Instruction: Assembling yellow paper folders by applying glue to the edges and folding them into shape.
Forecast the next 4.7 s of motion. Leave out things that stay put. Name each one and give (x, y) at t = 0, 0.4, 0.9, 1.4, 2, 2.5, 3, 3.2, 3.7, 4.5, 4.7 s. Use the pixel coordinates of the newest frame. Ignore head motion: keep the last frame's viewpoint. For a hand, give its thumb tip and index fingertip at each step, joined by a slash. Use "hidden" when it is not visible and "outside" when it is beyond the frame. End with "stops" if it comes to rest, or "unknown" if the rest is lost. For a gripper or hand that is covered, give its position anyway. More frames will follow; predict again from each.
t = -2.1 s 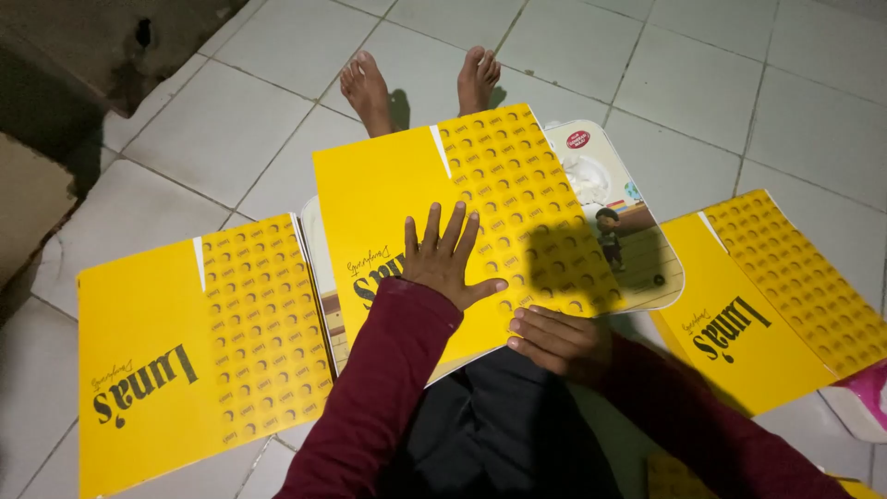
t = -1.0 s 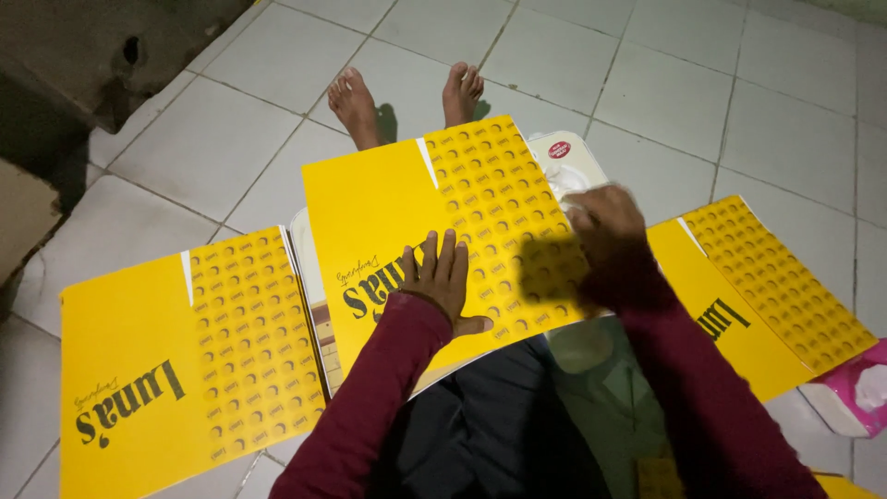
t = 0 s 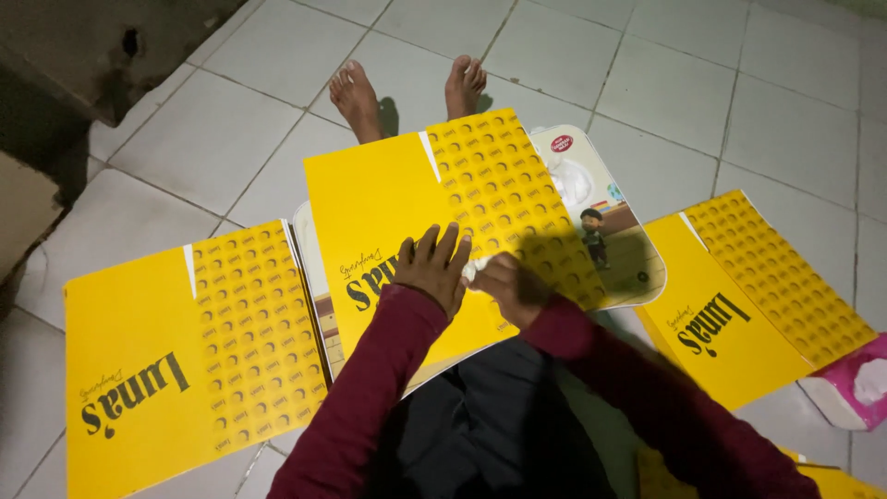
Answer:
white tissue wad: (475, 270) (491, 310) (498, 331) (497, 292) (485, 292) (470, 250) (472, 252) (466, 231) (478, 273) (474, 276) (495, 329)
left hand: (461, 279)/(465, 242) (458, 272)/(468, 238) (458, 272)/(471, 244) (466, 265)/(474, 237) (471, 267)/(469, 238) (455, 263)/(468, 240) (454, 260)/(471, 230) (449, 260)/(460, 220) stops
right hand: (479, 282)/(473, 283) (491, 324)/(486, 329) (501, 329)/(494, 332) (492, 303)/(499, 309) (481, 299)/(494, 309) (466, 252)/(475, 262) (466, 252)/(480, 256) (461, 231)/(472, 238) (473, 278)/(480, 280) (474, 281)/(476, 285) (486, 344)/(492, 349)

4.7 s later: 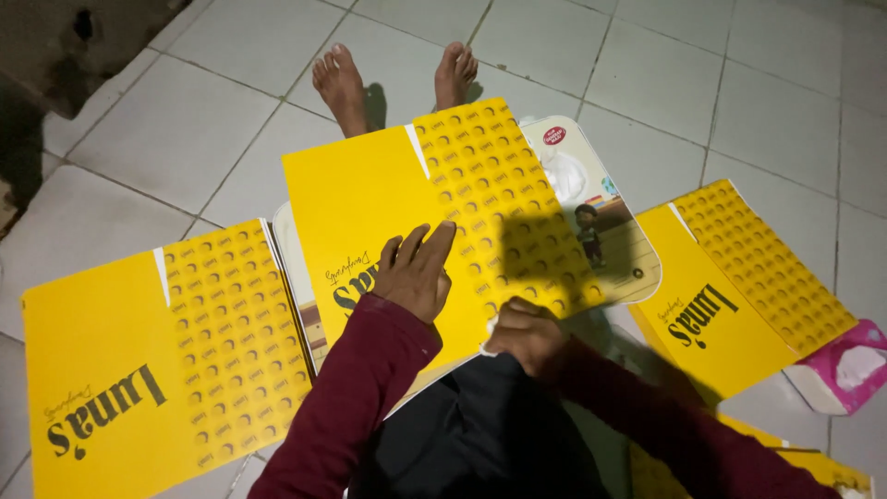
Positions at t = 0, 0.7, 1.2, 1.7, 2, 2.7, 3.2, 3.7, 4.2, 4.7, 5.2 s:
yellow Luna's paper folder: (441, 241) (441, 241) (441, 241) (441, 241) (441, 241) (441, 241) (441, 241) (426, 250) (132, 310) (174, 353) (190, 356)
white tissue wad: (489, 338) (424, 188) (475, 290) (424, 180) (466, 250) (564, 185) (567, 175) stops
small crumpled tissue scrap: hidden hidden (436, 261) (429, 257) (424, 254) (564, 185) hidden hidden hidden hidden hidden
left hand: (437, 267)/(453, 226) (434, 268)/(437, 220) (437, 262)/(431, 243) (437, 262)/(432, 249) (422, 252)/(431, 244) (550, 233)/(558, 198) (505, 227)/(495, 183) (336, 353)/(303, 323) (36, 474)/(42, 442) (70, 444)/(69, 449) (441, 358)/(441, 334)
right hand: (481, 354)/(486, 357) (428, 183)/(430, 190) (472, 296)/(470, 300) (432, 182)/(426, 181) (474, 248)/(480, 235) (561, 182)/(562, 183) (602, 240)/(597, 235) (559, 272)/(566, 260) (334, 422)/(334, 339) (298, 435)/(293, 378) (619, 336)/(619, 321)

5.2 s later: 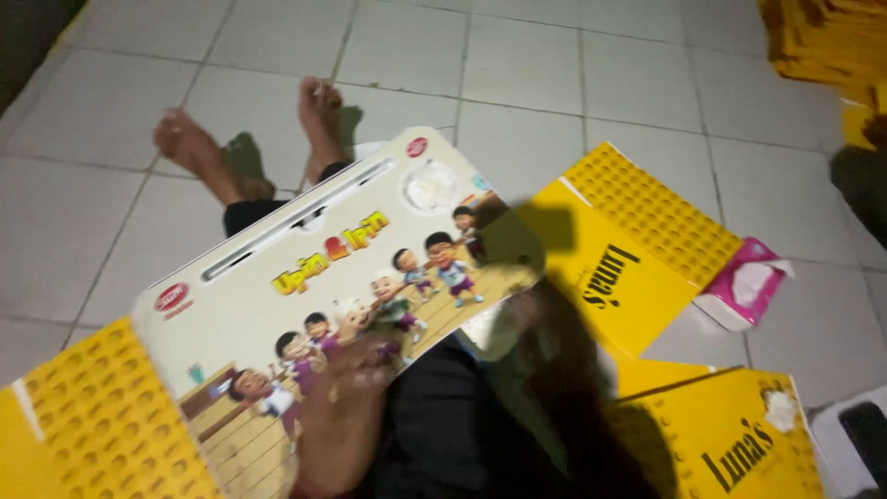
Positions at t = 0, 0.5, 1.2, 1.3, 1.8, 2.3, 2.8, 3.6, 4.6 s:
yellow Luna's paper folder: (631, 252) (624, 245) (380, 255) (327, 308) (338, 325) (322, 319) (308, 329) (318, 323) (316, 322)
left hand: (353, 407)/(348, 382) (596, 312)/(574, 287) (293, 384)/(281, 342) (229, 414)/(216, 377) (374, 494)/(378, 469) (309, 463)/(351, 439) (319, 429)/(335, 392) (329, 427)/(319, 402) (329, 424)/(321, 392)
right hand: (507, 334)/(504, 319) (598, 325)/(601, 310) (570, 342)/(576, 259) (473, 392)/(476, 303) (446, 433)/(411, 380) (472, 394)/(465, 382) (450, 418)/(435, 386) (581, 355)/(588, 350) (508, 311)/(510, 303)

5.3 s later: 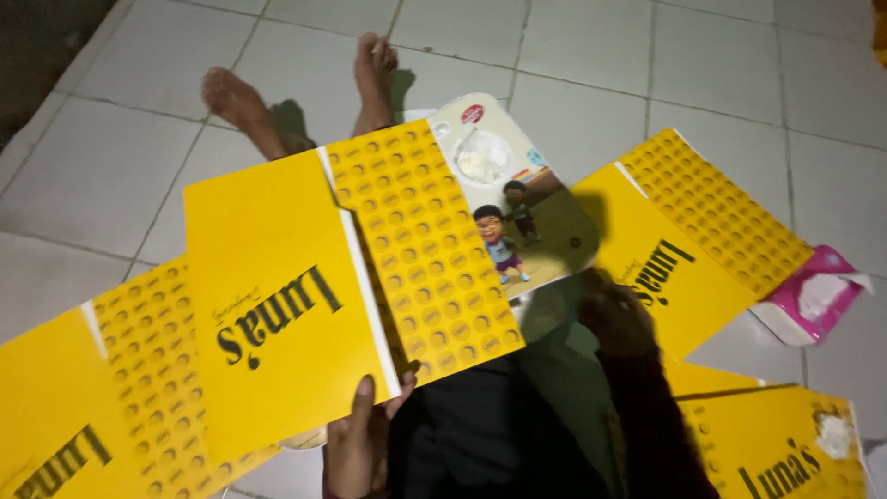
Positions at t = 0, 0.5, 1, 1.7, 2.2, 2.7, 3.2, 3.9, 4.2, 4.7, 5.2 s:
yellow Luna's paper folder: (351, 284) (362, 275) stops
thin glue applicator stick: (501, 334) (445, 376) (425, 352) (426, 377) (421, 369) (400, 299) (401, 305) (398, 296) (381, 221) (386, 245) (371, 207)
left hand: (364, 384)/(371, 364) (392, 385)/(403, 368) (396, 386)/(409, 379) (396, 389)/(407, 376) (394, 389)/(404, 373) (396, 389)/(407, 378) (396, 388)/(406, 373) (397, 385)/(405, 371) (398, 386)/(410, 381) stops
right hand: (592, 309)/(596, 297) (481, 380)/(487, 369) (450, 367)/(459, 350) (444, 384)/(450, 362) (441, 376)/(444, 359) (415, 300)/(426, 284) (415, 300)/(422, 288) (409, 284)/(420, 277) (390, 207)/(396, 198) (398, 228)/(405, 226) (381, 194)/(385, 186)

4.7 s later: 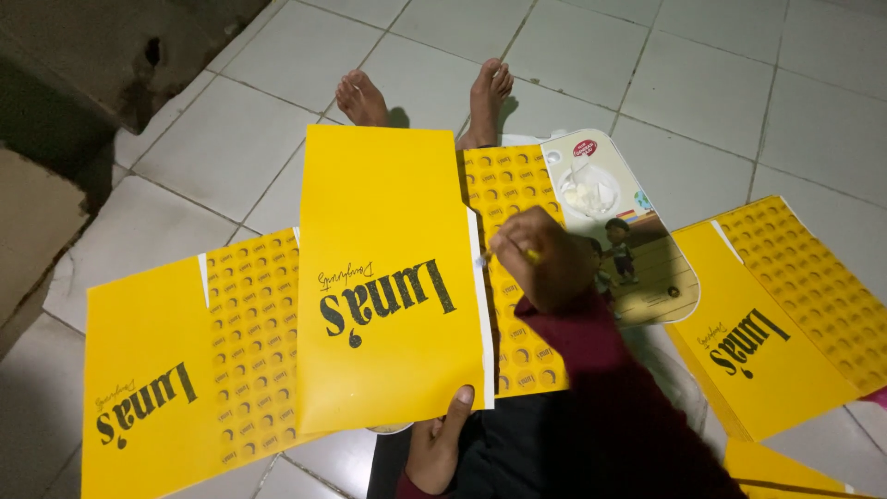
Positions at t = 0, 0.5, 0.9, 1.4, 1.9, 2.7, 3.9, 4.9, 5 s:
thin glue applicator stick: (488, 256) (480, 218) (490, 271) (496, 332) (496, 360) (495, 396) (518, 424) (498, 414) (498, 401)
left hand: (465, 396)/(472, 394) (465, 398)/(473, 393) (465, 398)/(471, 387) (465, 397)/(473, 387) (464, 397)/(472, 388) (465, 397)/(473, 381) (440, 384)/(462, 386) (446, 385)/(463, 401) (448, 387)/(467, 396)
right hand: (502, 242)/(511, 242) (492, 208)/(498, 201) (502, 264)/(509, 268) (508, 332)/(510, 326) (511, 367)/(513, 354) (503, 394)/(503, 387) (554, 456)/(579, 449) (517, 430)/(531, 427) (518, 421)/(532, 420)

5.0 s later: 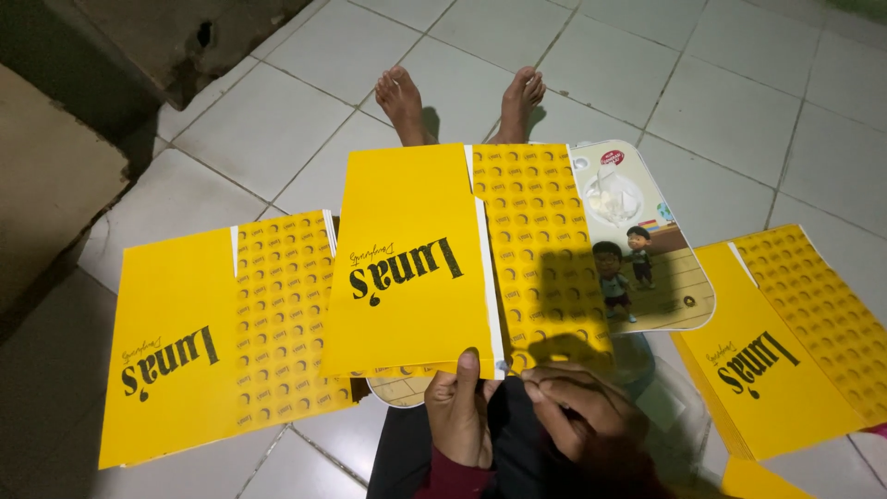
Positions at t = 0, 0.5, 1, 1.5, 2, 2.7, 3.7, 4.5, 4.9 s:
white tissue wad: (611, 200) (611, 200) (611, 200) (611, 200) (611, 200) (615, 185) (478, 218) (478, 206) (479, 205)
thin glue applicator stick: (513, 370) (510, 388) hidden hidden hidden hidden hidden hidden hidden
left hand: (464, 358)/(481, 369) (465, 358)/(478, 368) (463, 362)/(473, 382) (451, 360)/(451, 332) (457, 352)/(462, 333) stops
right hand: (530, 391)/(545, 388) (523, 401)/(538, 396) (707, 376)/(737, 383) (677, 437)/(689, 421) (629, 241)/(634, 233) (619, 179)/(627, 174) (487, 216)/(483, 211) (482, 201)/(487, 204) (484, 204)/(487, 202)

